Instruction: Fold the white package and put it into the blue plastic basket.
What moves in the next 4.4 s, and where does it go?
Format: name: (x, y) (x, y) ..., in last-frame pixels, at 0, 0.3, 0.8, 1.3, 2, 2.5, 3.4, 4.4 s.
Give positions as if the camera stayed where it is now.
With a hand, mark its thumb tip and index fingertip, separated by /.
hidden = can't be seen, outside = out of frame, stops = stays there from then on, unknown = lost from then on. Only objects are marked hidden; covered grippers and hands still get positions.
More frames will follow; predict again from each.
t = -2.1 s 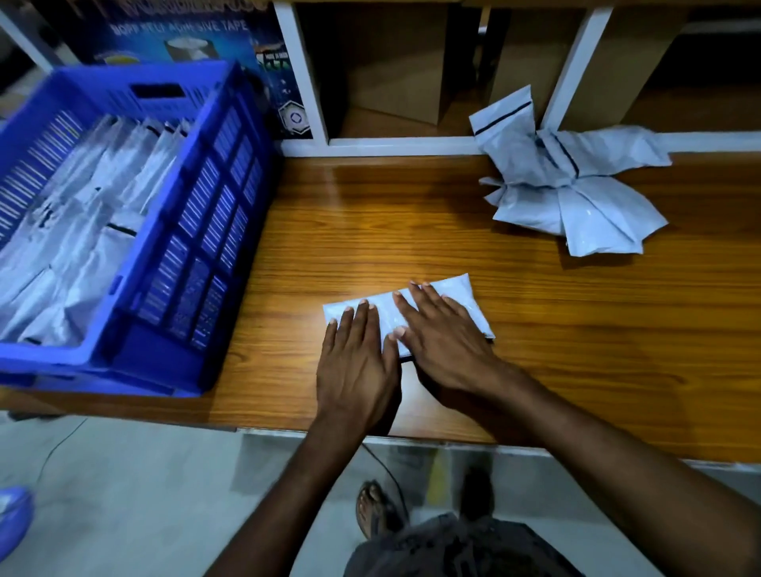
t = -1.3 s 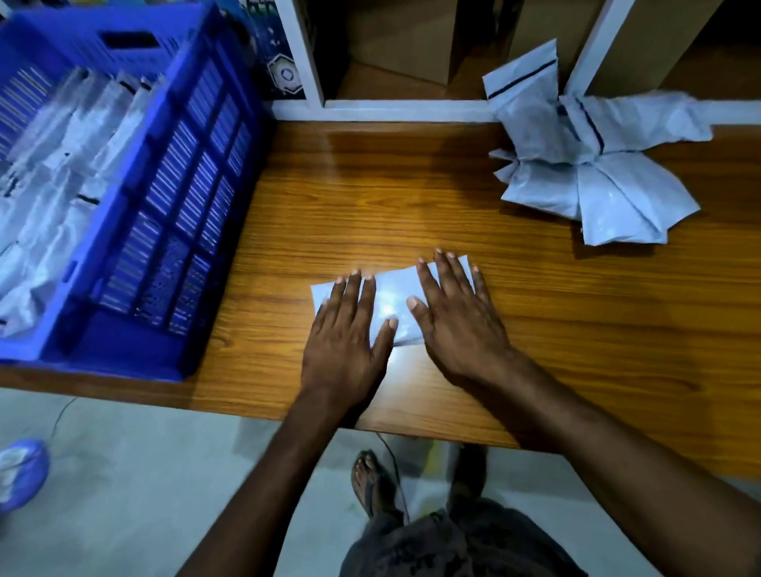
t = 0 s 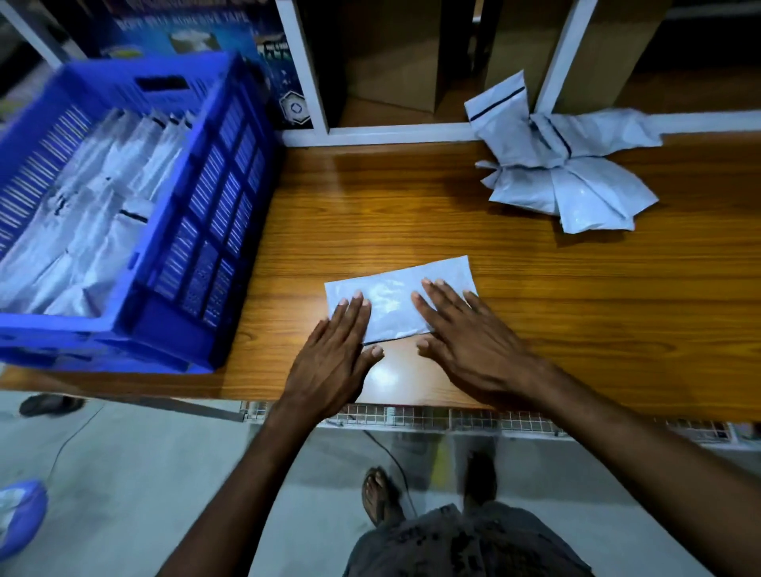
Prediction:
white plastic mailer package: (398, 301) (404, 328) (404, 353) (420, 350) (414, 333) (418, 330) (413, 282) (423, 325)
left hand: (378, 347)/(363, 301) (367, 362)/(367, 333) (361, 389)/(365, 364) (368, 308)/(371, 311) (389, 343)/(368, 307) (400, 345)/(392, 310) (376, 293)/(374, 282) (393, 352)/(375, 306)
right hand: (422, 338)/(419, 290) (418, 373)/(426, 321) (424, 416)/(433, 362) (452, 313)/(449, 306) (439, 336)/(466, 296) (437, 341)/(455, 297) (448, 287)/(439, 276) (465, 327)/(492, 286)

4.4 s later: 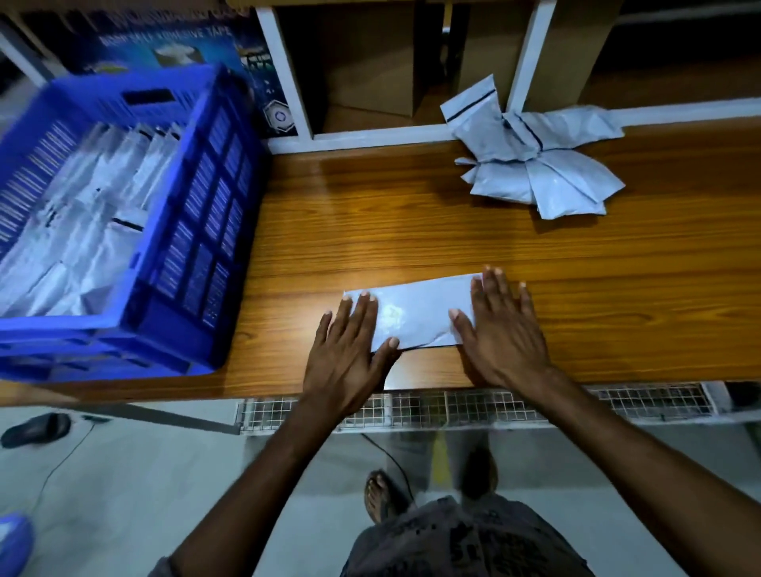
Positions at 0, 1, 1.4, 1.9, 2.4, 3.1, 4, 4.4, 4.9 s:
white plastic mailer package: (417, 312) (407, 394) (242, 441) outside (64, 278) (88, 283) (57, 265) hidden hidden
left hand: (390, 339)/(369, 297) (312, 394)/(312, 364) (115, 381)/(118, 351) outside (3, 240)/(12, 202) (6, 245)/(22, 224) (249, 252)/(260, 240) (437, 249)/(428, 225) (442, 243)/(421, 215)
right hand: (456, 310)/(479, 271) (430, 423)/(407, 360) (342, 441)/(294, 358) outside (40, 224)/(154, 238) (158, 321)/(125, 227) (310, 246)/(310, 233) (471, 182)/(476, 165) (459, 146)/(482, 112)

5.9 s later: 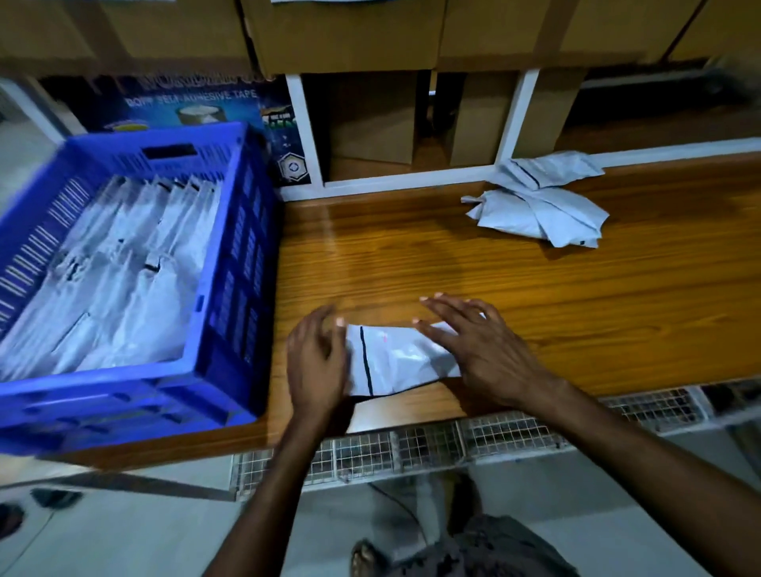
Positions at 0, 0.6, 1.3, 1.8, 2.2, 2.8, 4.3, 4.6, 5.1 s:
white plastic mailer package: (404, 357) (413, 347) (420, 349) (434, 370) (413, 358) (413, 359) outside (169, 305) (183, 319)
left hand: (337, 321)/(335, 308) (404, 355)/(394, 325) (410, 393)/(381, 339) (359, 363)/(354, 346) (408, 356)/(395, 323) (369, 376)/(346, 339) outside (14, 299)/(34, 281) (34, 312)/(48, 290)
right hand: (457, 352)/(422, 321) (422, 349)/(423, 312) (447, 377)/(453, 322) (508, 349)/(502, 324) (425, 352)/(427, 321) (462, 357)/(478, 320) (34, 283)/outside (140, 293)/(177, 283) (103, 269)/(174, 290)

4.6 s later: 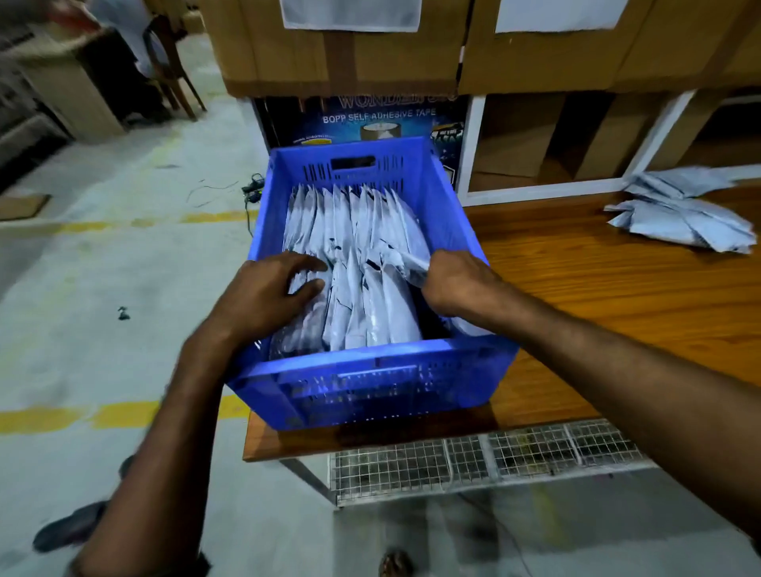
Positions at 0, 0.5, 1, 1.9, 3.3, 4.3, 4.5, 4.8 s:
white plastic mailer package: (430, 292) (409, 307) (405, 296) (400, 308) hidden hidden hidden hidden
white plastic mailer package: (685, 181) (685, 181) (685, 181) (685, 181) (685, 181) (734, 144) outside (705, 308)
left hand: (321, 281)/(325, 267) (325, 294)/(325, 276) (324, 292)/(321, 282) (325, 289)/(323, 275) (678, 290)/(660, 280) (696, 279)/(661, 256) (681, 282)/(659, 266) (605, 330)/(597, 321)
right hand: (426, 278)/(441, 272) (368, 259)/(386, 284) (442, 348)/(399, 271) (417, 320)/(388, 252) (685, 240)/(682, 231) (719, 149)/(718, 150) (755, 154)/(747, 172) (685, 307)/(682, 320)

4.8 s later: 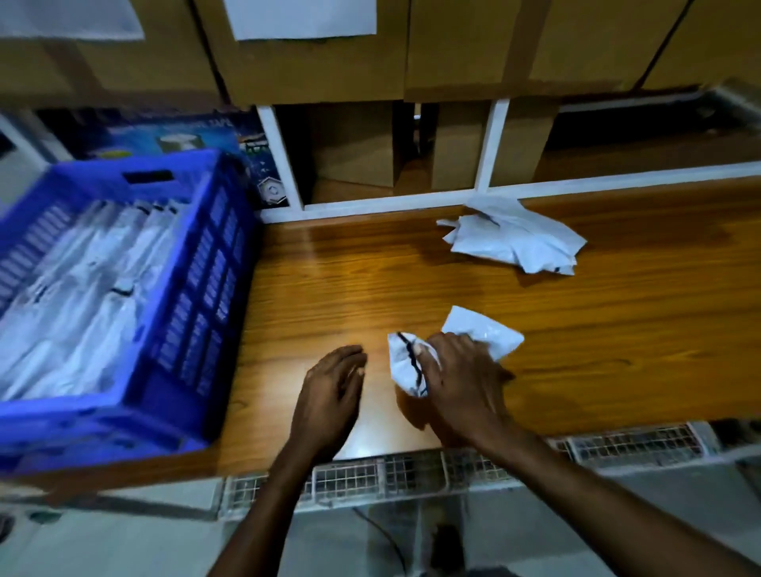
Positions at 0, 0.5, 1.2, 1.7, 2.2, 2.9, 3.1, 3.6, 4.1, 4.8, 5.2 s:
white plastic mailer package: (452, 346) (399, 386) (390, 371) (385, 373) (394, 432) (401, 385) (398, 384) (399, 388) (399, 447) outside (70, 303)
left hand: (362, 367)/(366, 355) (349, 371)/(338, 357) (372, 385)/(355, 353) (359, 389)/(334, 347) (326, 467)/(350, 427) (369, 382)/(357, 346) (371, 386)/(357, 348) (315, 414)/(308, 377) (274, 463)/(281, 444) outside outside
right hand: (420, 347)/(429, 359) (405, 385)/(411, 357) (394, 375)/(404, 337) (413, 373)/(424, 328) (469, 464)/(431, 433) (387, 393)/(391, 357) (401, 392)/(415, 348) (421, 406)/(442, 355) (394, 489)/(366, 430) (89, 452)/(21, 367) (65, 310)/(91, 293)

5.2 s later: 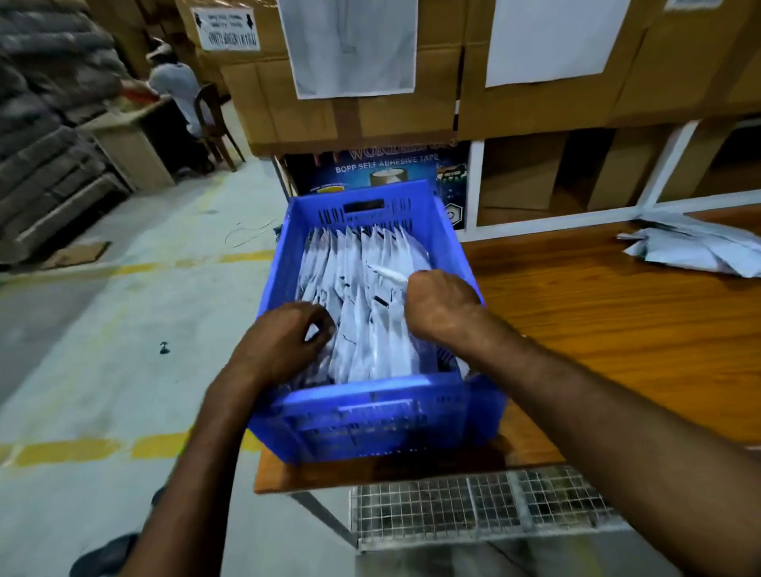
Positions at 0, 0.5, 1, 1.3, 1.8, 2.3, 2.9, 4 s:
white plastic mailer package: (416, 297) (423, 332) (413, 339) (416, 338) (410, 344) (412, 343) (429, 347) hidden
left hand: (326, 329)/(328, 333) (331, 319)/(329, 320) (336, 313)/(328, 317) (337, 316)/(329, 318) (338, 312)/(334, 316) (340, 316)/(333, 318) (339, 316)/(333, 319) (693, 292)/(683, 292)
right hand: (419, 302)/(420, 291) (419, 307)/(428, 289) (433, 379)/(428, 306) (436, 353)/(429, 296) (436, 357)/(385, 304) (437, 330)/(418, 294) (452, 365)/(427, 332) (635, 300)/(623, 284)

